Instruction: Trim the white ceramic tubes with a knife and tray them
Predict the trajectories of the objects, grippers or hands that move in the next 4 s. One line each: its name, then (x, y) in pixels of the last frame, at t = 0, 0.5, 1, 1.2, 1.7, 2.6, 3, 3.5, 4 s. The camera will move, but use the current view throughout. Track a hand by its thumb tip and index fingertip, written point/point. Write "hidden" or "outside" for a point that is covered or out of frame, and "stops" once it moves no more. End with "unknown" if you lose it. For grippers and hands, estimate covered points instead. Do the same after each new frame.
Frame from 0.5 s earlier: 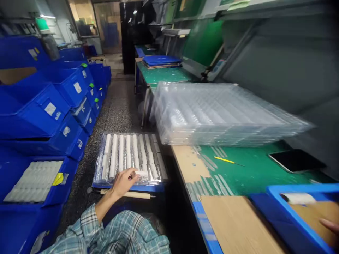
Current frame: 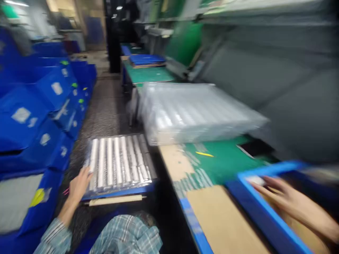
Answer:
white ceramic tube: (288, 192) outside hidden hidden hidden hidden hidden hidden hidden
pink-handled knife: (67, 191) (139, 242) hidden hidden hidden hidden hidden hidden hidden

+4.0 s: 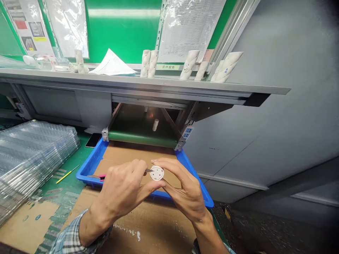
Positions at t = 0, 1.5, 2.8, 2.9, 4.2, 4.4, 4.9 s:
white ceramic tube: (157, 173) (162, 175) (164, 169) (162, 169) (157, 173) (157, 172) (161, 176)
pink-handled knife: (124, 174) (128, 181) (124, 172) (124, 174) (119, 174) (122, 177) (129, 186)
left hand: (163, 182)/(144, 177) (165, 182)/(148, 185) (148, 173)/(156, 159) (149, 173)/(157, 159) (146, 172)/(153, 165) (143, 166)/(144, 170) (165, 185)/(150, 188)
right hand: (156, 176)/(155, 165) (160, 176)/(165, 168) (161, 173)/(161, 160) (160, 174)/(161, 161) (158, 177)/(156, 166) (159, 176)/(159, 167) (160, 179)/(165, 173)

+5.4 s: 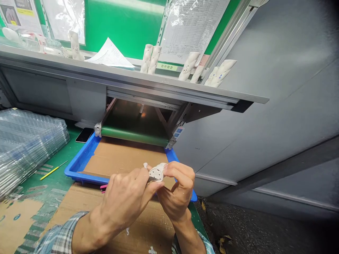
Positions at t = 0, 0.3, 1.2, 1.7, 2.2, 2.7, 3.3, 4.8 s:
white ceramic tube: (157, 173) (157, 173) (163, 183) (164, 164) (155, 172) (153, 173) (160, 164) outside
pink-handled knife: (126, 183) (126, 184) (142, 191) (131, 178) (122, 173) (118, 174) (135, 174) outside
left hand: (160, 180)/(147, 183) (160, 180)/(146, 186) (166, 189)/(160, 171) (150, 170)/(145, 162) (161, 181)/(136, 175) (155, 180)/(134, 174) (161, 179)/(146, 168) outside/(73, 252)
right hand: (156, 173)/(163, 171) (155, 171)/(163, 171) (152, 186)/(164, 170) (178, 174)/(169, 152) (148, 181)/(148, 156) (148, 177)/(146, 158) (162, 166)/(165, 148) unknown

